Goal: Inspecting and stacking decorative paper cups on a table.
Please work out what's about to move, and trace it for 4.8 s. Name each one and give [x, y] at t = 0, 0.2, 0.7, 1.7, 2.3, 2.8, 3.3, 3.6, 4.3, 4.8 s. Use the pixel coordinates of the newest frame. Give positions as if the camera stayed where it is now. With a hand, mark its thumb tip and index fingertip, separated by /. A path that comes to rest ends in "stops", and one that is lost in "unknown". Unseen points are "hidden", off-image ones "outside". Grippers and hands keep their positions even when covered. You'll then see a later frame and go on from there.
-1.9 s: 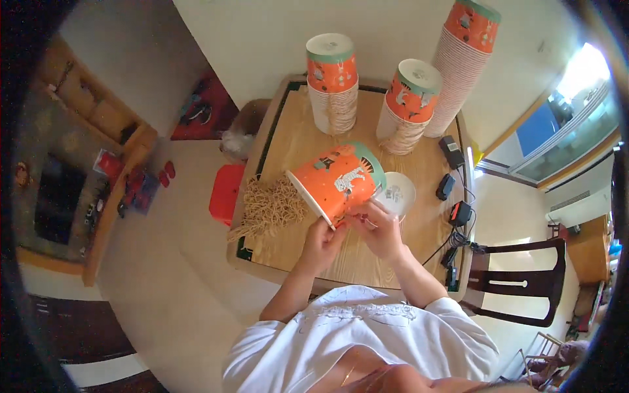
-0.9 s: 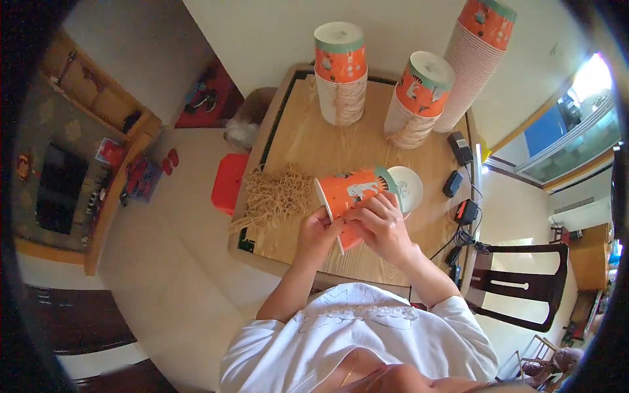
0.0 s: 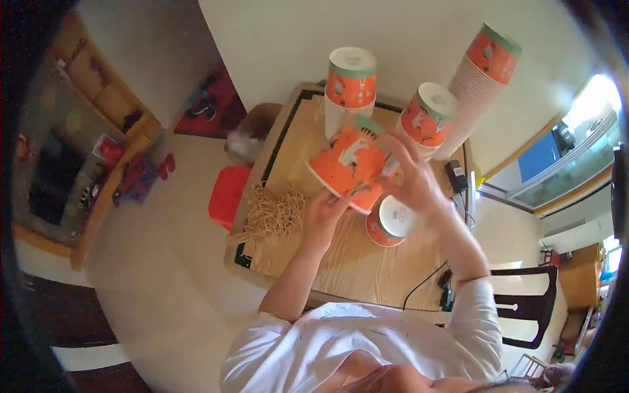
orange paper cup with green band: [352, 164] [366, 61] [346, 36] [347, 67] [349, 76] stops
orange paper cup with green band: [390, 221] [390, 221] [390, 221] [390, 221] [390, 221] [390, 221] [390, 221] [396, 221] [382, 208] [397, 204]
left hand: [345, 198]/[342, 184] [342, 167]/[342, 157] [354, 111]/[343, 109] [346, 121]/[341, 118] [343, 120]/[343, 108] [339, 122]/[341, 109] [333, 177]/[332, 162] [325, 247]/[322, 239] [336, 244]/[334, 237] [343, 247]/[347, 239]
right hand: [387, 179]/[383, 137] [396, 84]/[371, 59] [372, 53]/[353, 39] [362, 76]/[345, 67] [369, 86]/[349, 71] [364, 80]/[346, 69] [376, 182]/[374, 162] [399, 241]/[401, 234] [414, 223]/[416, 216] [423, 237]/[429, 234]

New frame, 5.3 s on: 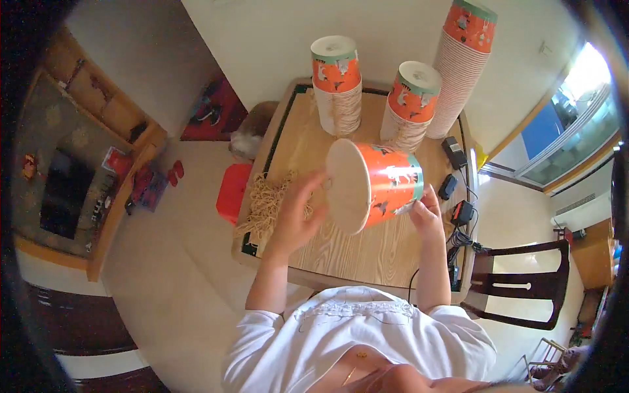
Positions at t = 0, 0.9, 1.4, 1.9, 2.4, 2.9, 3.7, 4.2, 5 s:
orange paper cup with green band: [374, 185] [356, 216] [324, 184] [330, 195] [345, 206] [349, 201] [360, 225] [323, 189] [330, 200]
left hand: [320, 194]/[317, 176] [317, 190]/[321, 184] [336, 210]/[332, 201] [346, 225]/[341, 215] [344, 225]/[343, 210] [335, 219]/[338, 214] [339, 229]/[341, 218] [342, 232]/[344, 220] [348, 229]/[350, 214]
right hand: [416, 200]/[418, 195] [402, 204]/[394, 201] [376, 210]/[386, 196] [350, 216]/[350, 207] [354, 225]/[355, 215] [358, 223]/[359, 212] [354, 231]/[353, 224] [364, 186]/[368, 167] [352, 198]/[358, 177]

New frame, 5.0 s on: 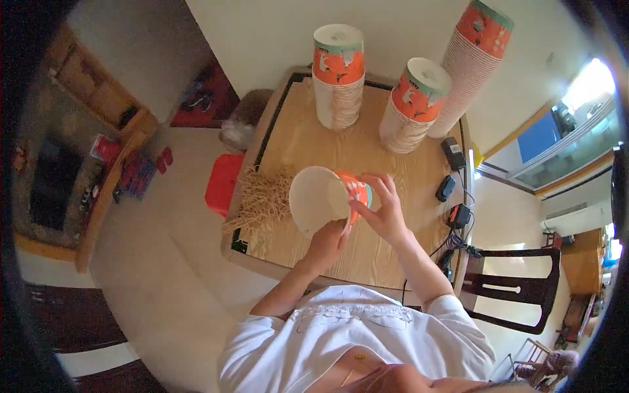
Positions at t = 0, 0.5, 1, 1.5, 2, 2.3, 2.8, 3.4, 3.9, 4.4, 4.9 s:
orange paper cup with green band: [329, 200] [326, 202] [340, 191] [335, 195] [329, 199] [336, 198] [339, 170] [349, 12] [338, 46] [339, 54] [338, 53]
left hand: [347, 231]/[349, 215] [343, 243]/[350, 222] [343, 239]/[351, 221] [336, 219]/[337, 207] [332, 221]/[331, 212] [328, 219]/[328, 214] [332, 198]/[332, 185] [325, 131]/[323, 123] [326, 86]/[320, 61] [327, 92]/[321, 69] [327, 97]/[319, 70]
right hand: [354, 201]/[362, 179] [355, 189]/[355, 183] [376, 204]/[381, 161] [347, 219]/[355, 203] [346, 222]/[345, 215] [352, 219]/[350, 211] [367, 187]/[373, 153] [369, 29]/[349, 13] [358, 61]/[338, 49] [353, 66]/[334, 54] [353, 74]/[329, 55]

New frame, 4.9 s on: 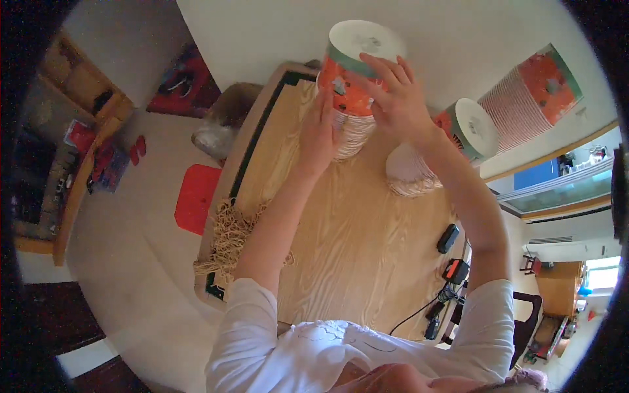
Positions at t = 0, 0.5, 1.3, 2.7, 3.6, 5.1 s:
orange paper cup with green band: [358, 68] [374, 85] stops
orange paper cup with green band: hidden hidden hidden [303, 282] [342, 293] [319, 261]
orange paper cup with green band: [464, 133] [453, 138] [522, 130] [408, 273] [401, 275] [401, 275]
left hand: [331, 125]/[327, 89] [333, 218]/[337, 195] [316, 278]/[314, 264] [253, 285]/[268, 271] [323, 309]/[324, 293] [263, 267]/[272, 256]
right hand: [376, 105]/[350, 75] [464, 146]/[467, 123] [547, 176]/[556, 157] [403, 280]/[410, 276] [343, 316]/[344, 312] [365, 289]/[370, 283]

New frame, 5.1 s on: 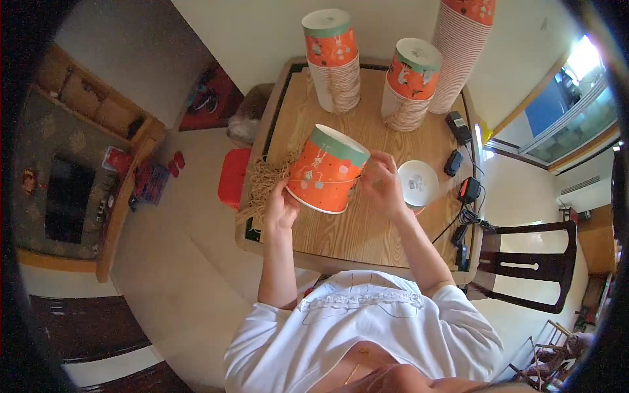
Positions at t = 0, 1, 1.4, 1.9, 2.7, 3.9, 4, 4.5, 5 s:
orange paper cup with green band: [328, 170] [315, 95] [328, 106] [341, 123] [328, 0] [325, 32] stops
left hand: [284, 178]/[291, 171] [310, 129]/[312, 117] [300, 139]/[304, 126] [318, 154]/[314, 142] [319, 35]/[302, 25] [314, 63]/[306, 51] [315, 64]/[307, 53] [319, 66]/[310, 54] [331, 109]/[322, 95]
right hand: [366, 181]/[367, 172] [391, 117]/[378, 119] [370, 135]/[357, 139] [383, 124]/[376, 122] outside [336, 29]/[349, 9] [338, 34]/[350, 11] [340, 37]/[349, 17] [365, 83]/[368, 59]

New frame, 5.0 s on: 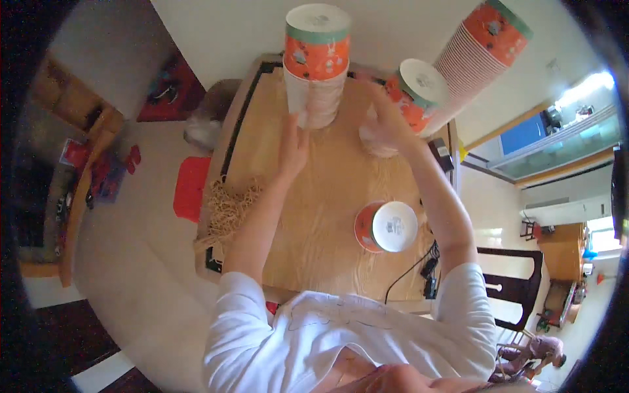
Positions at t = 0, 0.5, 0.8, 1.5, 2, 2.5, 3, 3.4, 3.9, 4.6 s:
orange paper cup with green band: [386, 227] [369, 229] [366, 233] [332, 250] [311, 239] [314, 254] [336, 270] [341, 276] [341, 278] [337, 254]
left hand: [308, 130]/[299, 112] [328, 257]/[324, 244] [324, 266]/[320, 255] [319, 240]/[312, 226] [320, 266]/[319, 248] [325, 277]/[323, 261] [324, 275]/[325, 258] [320, 263]/[325, 256] [321, 278]/[326, 259] [319, 276]/[322, 251]
right hand: [360, 115]/[368, 82] [391, 235]/[395, 232] [398, 231]/[399, 231] [357, 265]/[363, 261] [357, 252]/[367, 239] [332, 269]/[334, 265] [336, 275]/[337, 269] [336, 286]/[335, 279] [340, 291]/[336, 284] [349, 267]/[349, 259]

